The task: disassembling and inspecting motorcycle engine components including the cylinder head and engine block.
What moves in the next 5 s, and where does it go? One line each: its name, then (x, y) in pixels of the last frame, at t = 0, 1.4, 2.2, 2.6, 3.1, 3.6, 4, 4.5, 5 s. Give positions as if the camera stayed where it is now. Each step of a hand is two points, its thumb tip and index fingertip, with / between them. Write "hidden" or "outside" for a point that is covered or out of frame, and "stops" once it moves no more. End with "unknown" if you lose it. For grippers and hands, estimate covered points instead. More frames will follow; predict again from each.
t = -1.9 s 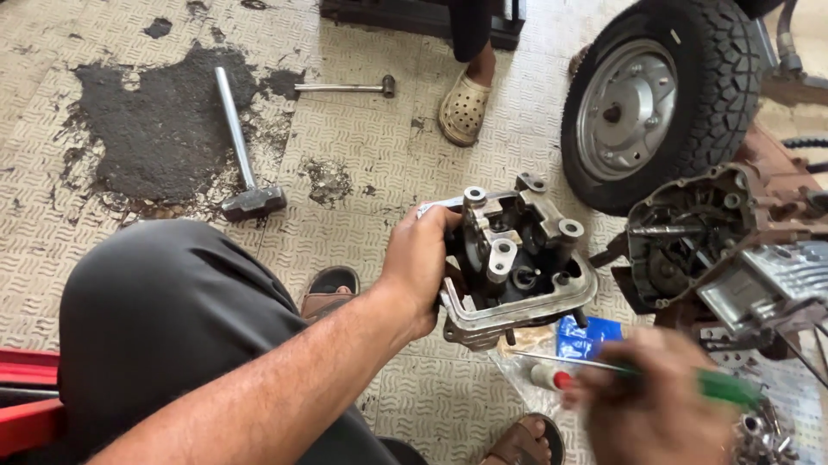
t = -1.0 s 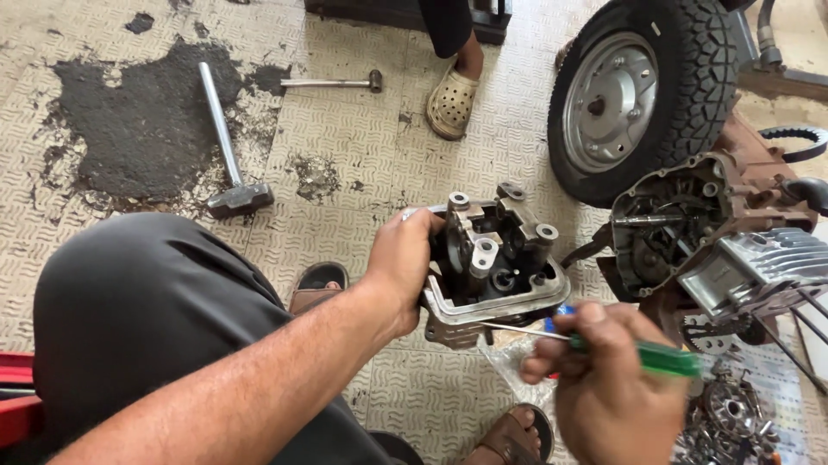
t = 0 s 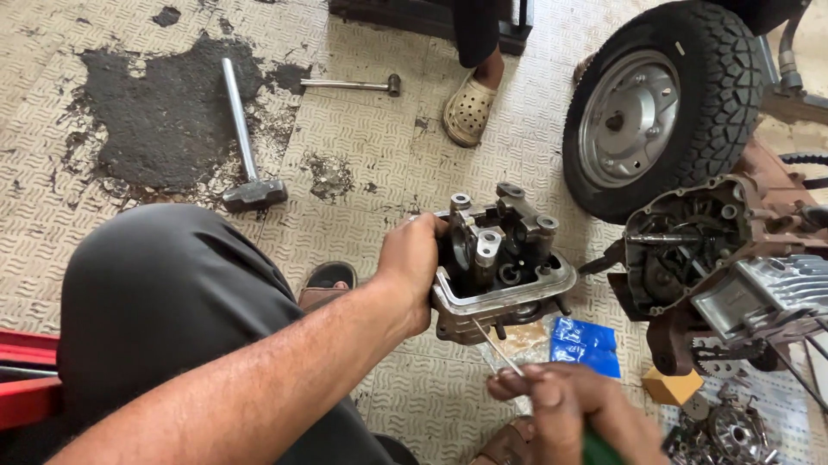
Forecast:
metal cylinder head: (499, 265) (506, 275) (512, 278) (510, 279) (509, 279) (506, 286) (501, 294) (487, 288) (477, 291)
green-handled screwdriver: (556, 411) (618, 365) (594, 355) (587, 364) (616, 356) (759, 405) (684, 464) outside (720, 439)
left hand: (440, 225)/(453, 227) (450, 227)/(463, 231) (455, 231)/(465, 231) (455, 230)/(465, 229) (453, 230)/(465, 229) (466, 224)/(492, 245) (468, 236)/(497, 252) (458, 228)/(487, 242) (453, 227)/(484, 252)
right hand: (550, 374)/(538, 387) (620, 335)/(601, 355) (589, 324)/(567, 342) (607, 328)/(584, 346) (617, 324)/(596, 347) (798, 393)/(756, 379) (684, 433)/(662, 418) (680, 423)/(652, 416) (675, 413)/(668, 387)

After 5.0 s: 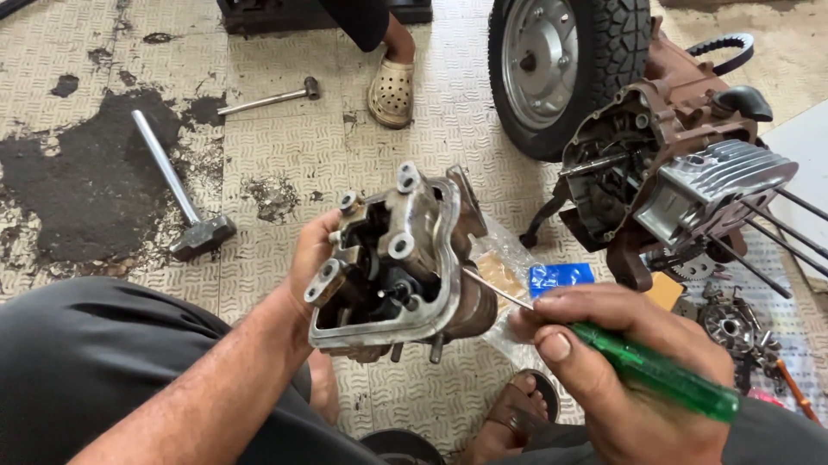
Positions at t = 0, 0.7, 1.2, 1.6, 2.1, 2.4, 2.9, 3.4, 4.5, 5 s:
metal cylinder head: (395, 267) (392, 270) (393, 336) (399, 325) (405, 314) (421, 314) (429, 318) (426, 309) (421, 310) (388, 286)
green-handled screwdriver: (598, 341) (594, 367) (631, 353) (585, 350) (579, 313) (541, 295) hidden hidden hidden (537, 291)
left hand: (352, 213)/(390, 228) (351, 215)/(402, 230) (371, 292)/(373, 267) (357, 244)/(400, 236) (385, 280)/(393, 252) (376, 266)/(382, 249) (375, 257)/(378, 251) (345, 217)/(389, 238) (410, 280)/(404, 249) (378, 307)/(367, 234)
right hand: (555, 330)/(551, 306) (547, 364)/(536, 352) (599, 350)/(578, 336) (532, 355)/(520, 345) (551, 307)/(532, 289) (520, 305)/(509, 285) (520, 312)/(498, 316) (518, 281)/(471, 295) (501, 291)/(468, 317) (509, 289)/(501, 290)

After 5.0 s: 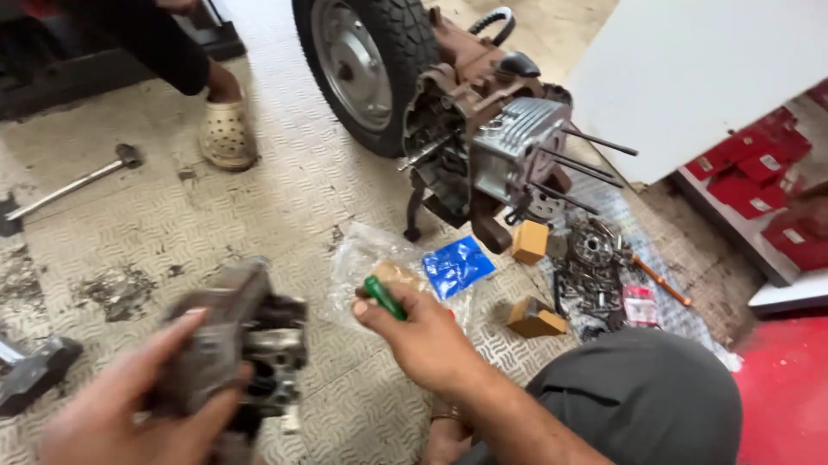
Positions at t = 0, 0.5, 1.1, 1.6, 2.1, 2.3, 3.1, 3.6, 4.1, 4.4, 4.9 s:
metal cylinder head: (239, 355) (206, 335) (215, 366) (161, 346) (71, 313) (84, 324) (147, 350) (174, 356) (140, 351) (155, 358) (222, 399)
left hand: (234, 382)/(195, 312) (216, 347)/(184, 278) (225, 384)/(200, 326) unknown
right hand: (354, 311)/(358, 309) (369, 325)/(365, 293) (589, 383)/(601, 381) unknown

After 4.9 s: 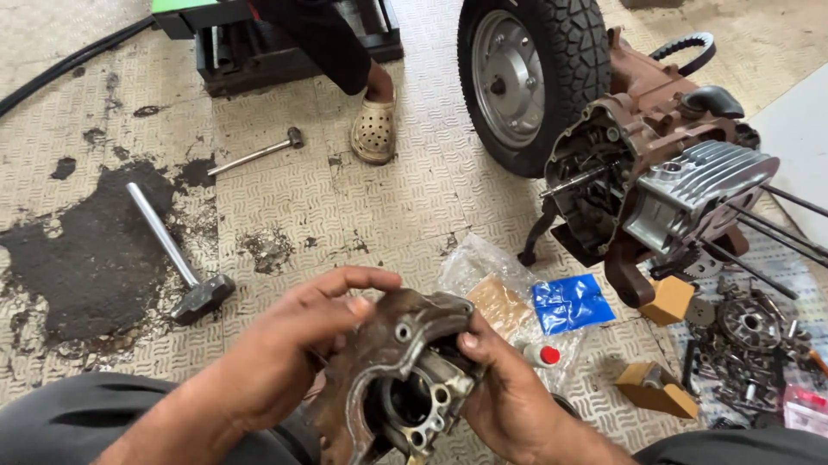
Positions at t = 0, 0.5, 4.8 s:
metal cylinder head: (401, 377) (401, 374) (440, 321)
left hand: (358, 294)/(393, 280) (388, 315)/(401, 317) (354, 300)/(397, 273)
right hand: (464, 335)/(429, 308) (451, 363)/(452, 293) (481, 348)/(499, 302)

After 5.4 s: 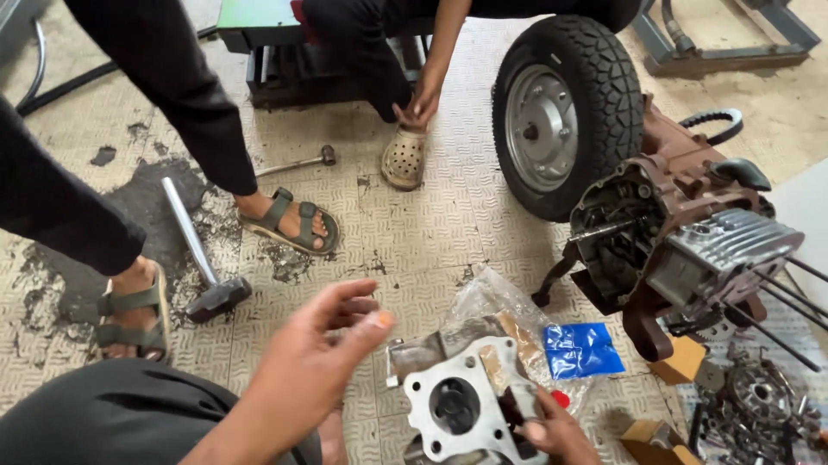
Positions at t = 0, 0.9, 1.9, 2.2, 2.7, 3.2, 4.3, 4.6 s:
metal cylinder head: (466, 394) (472, 406) (473, 408) (459, 403) (441, 412) (439, 411) (415, 378) (413, 352)
engine valve: (449, 398) (466, 411) (473, 412) (469, 402) (460, 408) hidden (539, 355) hidden
engine valve: hidden hidden hidden hidden hidden (447, 414) (426, 373) (420, 360)
left hand: (387, 322)/(383, 292) (434, 381)/(437, 368) (429, 389)/(417, 344) (442, 398)/(406, 317) (431, 379)/(404, 346) (421, 370)/(392, 338) (424, 383)/(389, 327) (371, 327)/(354, 295)
right hand: (530, 412)/(527, 389) (491, 420)/(525, 347) (496, 403)/(532, 357) (511, 404)/(530, 382) (457, 426)/(478, 380) (568, 420)/(574, 385) (537, 329)/(545, 323) (546, 343)/(535, 328)

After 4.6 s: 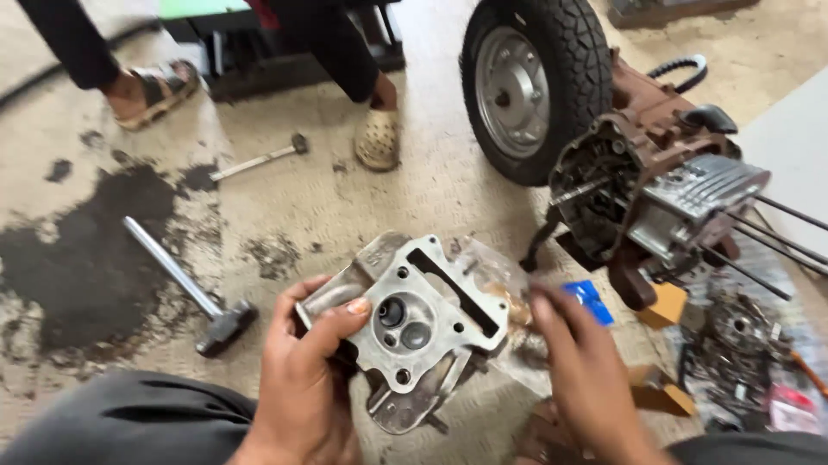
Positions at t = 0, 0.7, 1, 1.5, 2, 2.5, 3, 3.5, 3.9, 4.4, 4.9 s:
metal cylinder head: (408, 329) (480, 335) (478, 361) (439, 341) (533, 383) (503, 417) (490, 419) (449, 406) (439, 405) (420, 396) (408, 387)
engine valve: (415, 336) (501, 354) (504, 378) (460, 341) (580, 406) (536, 428) (527, 429) (484, 397) (474, 392) (573, 345) (518, 327)
left hand: (362, 308)/(339, 278) (407, 358)/(381, 324) (440, 373)/(419, 301) (422, 357)/(402, 315) (377, 320)/(405, 287) (453, 371)/(468, 349) (459, 385)/(464, 352) (420, 351)/(421, 338) (413, 345)/(408, 335) (410, 347)/(390, 321) (425, 430)/(415, 347)
right hand: (537, 304)/(523, 290) (510, 378)/(518, 325) (525, 395)/(527, 319) (490, 381)/(509, 319) (602, 401)/(562, 313) (565, 423)/(516, 338) (553, 417)/(502, 338) (509, 402)/(513, 347) (464, 407)/(469, 370) (582, 364)/(591, 338) (521, 316)/(525, 308)

